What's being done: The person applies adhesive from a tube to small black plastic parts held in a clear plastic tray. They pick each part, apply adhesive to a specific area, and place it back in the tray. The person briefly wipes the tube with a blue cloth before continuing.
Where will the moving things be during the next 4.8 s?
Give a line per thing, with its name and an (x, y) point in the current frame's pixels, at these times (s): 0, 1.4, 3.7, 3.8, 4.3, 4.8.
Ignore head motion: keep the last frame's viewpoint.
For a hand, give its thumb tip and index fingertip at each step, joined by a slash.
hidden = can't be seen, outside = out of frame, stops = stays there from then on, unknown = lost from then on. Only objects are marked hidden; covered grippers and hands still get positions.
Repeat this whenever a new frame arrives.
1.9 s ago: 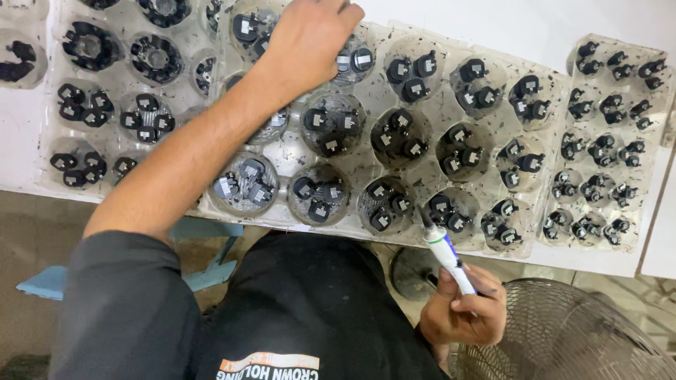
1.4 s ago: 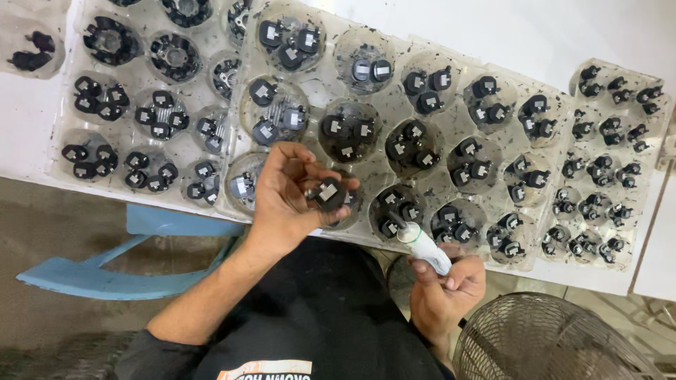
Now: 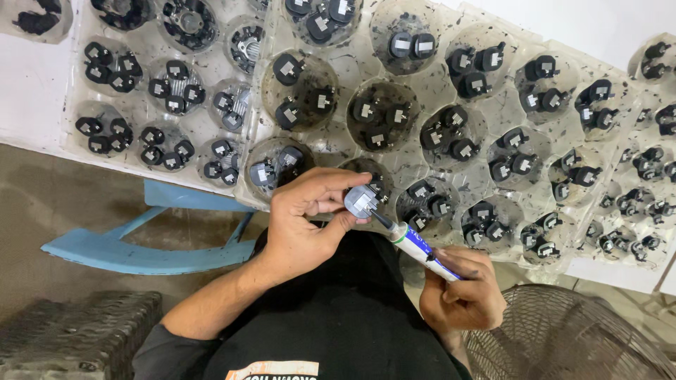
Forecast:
white and blue adhesive tube: (420, 250) (429, 256) (512, 255) (513, 257) (507, 258) (482, 263)
small black plastic part: (361, 201) (374, 212) (410, 14) (407, 9) stops
left hand: (358, 211)/(366, 178) (371, 229)/(382, 193) (386, 14)/outside (383, 40)/(386, 14) (401, 43)/(403, 8) (404, 43)/outside
right hand: (430, 251)/(452, 289) (437, 260)/(455, 301) (516, 269)/(540, 306) (519, 271)/(543, 307) (508, 270)/(532, 313) (486, 278)/(505, 321)

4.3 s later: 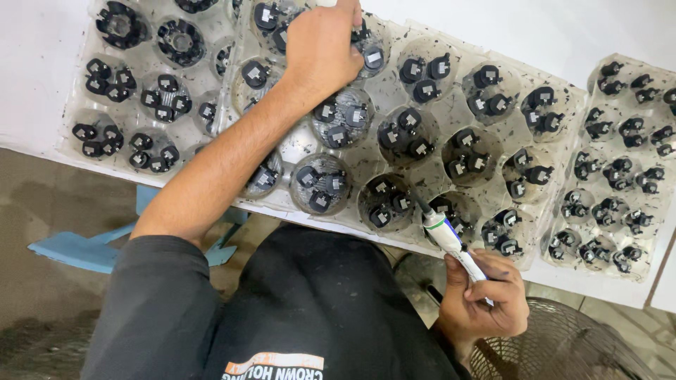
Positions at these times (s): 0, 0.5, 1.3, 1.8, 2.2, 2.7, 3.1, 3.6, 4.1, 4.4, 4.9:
white and blue adhesive tube: (448, 239) (424, 243) (382, 230) (384, 240) (375, 253) (368, 255) (367, 256) (372, 257) (376, 248) stops
small black plastic part: hidden hidden (286, 168) (296, 185) (300, 194) (301, 203) (307, 209) (310, 207) (320, 204) (330, 216) (329, 210)
left hand: (354, 54)/(351, 24) (357, 54)/(349, 7) (305, 176)/(293, 154) (305, 211)/(293, 162) (296, 211)/(294, 174) (292, 220)/(297, 182) (298, 225)/(307, 187) (307, 227)/(311, 184) (322, 223)/(324, 184) (322, 230)/(337, 198) (319, 222)/(337, 195)
right hand: (450, 250)/(471, 289) (429, 257)/(445, 298) (379, 254)/(412, 262) (383, 257)/(413, 277) (378, 260)/(401, 290) (380, 257)/(396, 290) (386, 263)/(392, 298) (388, 265)/(396, 303) (386, 255)/(403, 293) (391, 251)/(403, 290) (387, 245)/(402, 279)

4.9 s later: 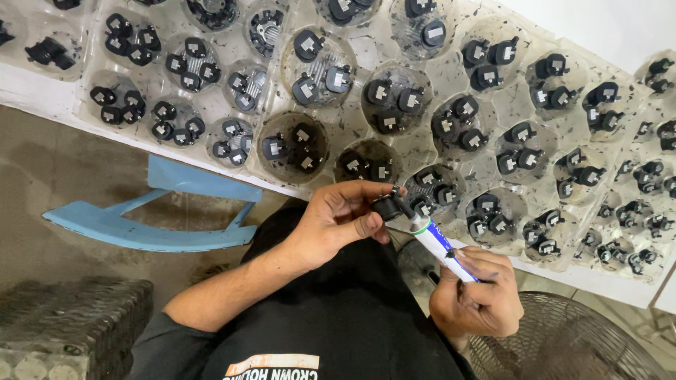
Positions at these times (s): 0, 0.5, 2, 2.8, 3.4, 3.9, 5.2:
white and blue adhesive tube: (438, 245) (447, 241) (522, 244) (515, 243) (493, 249) (490, 254) (488, 251)
small black plastic part: (388, 206) (389, 193) hidden (418, 39) stops
small black plastic part: (434, 33) (434, 33) hidden (459, 152) (442, 199) (448, 199) (440, 198)
left hand: (379, 218)/(394, 190) (385, 209)/(395, 177) (411, 42)/(423, 35) (450, 172)/(436, 153) (436, 210)/(449, 179) (444, 213)/(457, 178) (436, 213)/(448, 178)
right hand: (448, 246)/(463, 282) (455, 248)/(472, 290) (525, 255)/(544, 291) (518, 257)/(544, 281) (504, 254)/(534, 285) (500, 259)/(527, 287) (506, 255)/(525, 290)

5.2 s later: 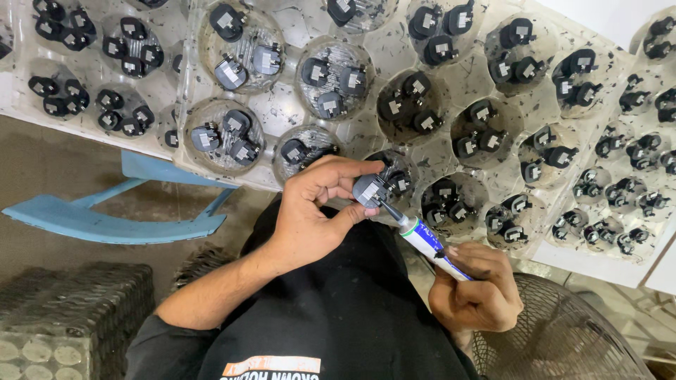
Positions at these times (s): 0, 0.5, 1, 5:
white and blue adhesive tube: (428, 244) (448, 245) (434, 246) (624, 200)
small black plastic part: (369, 190) (375, 200) (382, 211) hidden
left hand: (369, 205)/(378, 168) (376, 220)/(386, 180) (377, 224)/(394, 194) (284, 63)/(275, 61)
right hand: (447, 248)/(462, 285) (457, 244)/(471, 287) (456, 255)/(466, 291) (595, 226)/(616, 215)

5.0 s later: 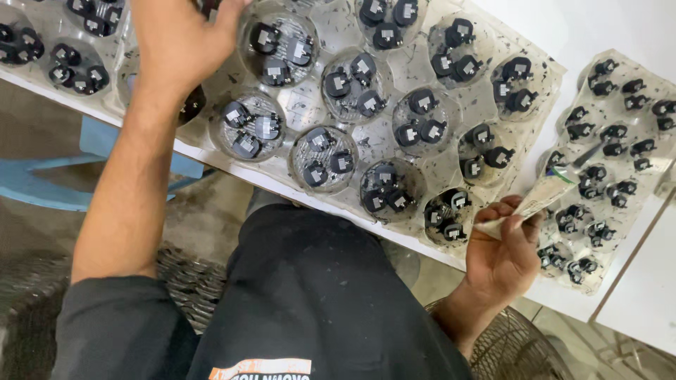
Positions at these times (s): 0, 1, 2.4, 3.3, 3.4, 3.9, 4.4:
white and blue adhesive tube: (543, 194) outside outside outside outside outside outside
left hand: (217, 16)/(206, 11) outside outside outside outside outside outside
right hand: (517, 221)/(536, 210) outside outside outside outside outside outside

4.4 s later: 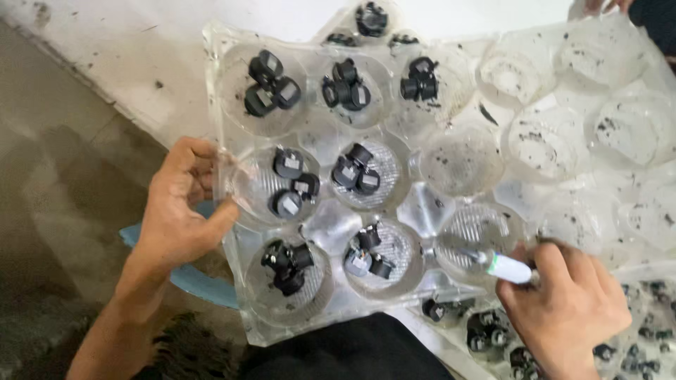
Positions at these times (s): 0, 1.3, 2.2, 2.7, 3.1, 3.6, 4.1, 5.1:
white and blue adhesive tube: (512, 270) outside outside outside outside outside outside outside
clear plastic tray, partly filled: (459, 164) (526, 302) (582, 342) stops
small black plastic part: (427, 90) (427, 90) (427, 90) (546, 247) (498, 308) (516, 370) outside outside
left hand: (235, 198)/(226, 162) (402, 197)/(412, 166) (571, 282)/(598, 273) (577, 282)/(610, 266) outside/(600, 359) outside outside outside
right hand: (519, 255)/(531, 266) (501, 379)/outside outside outside outside outside outside outside

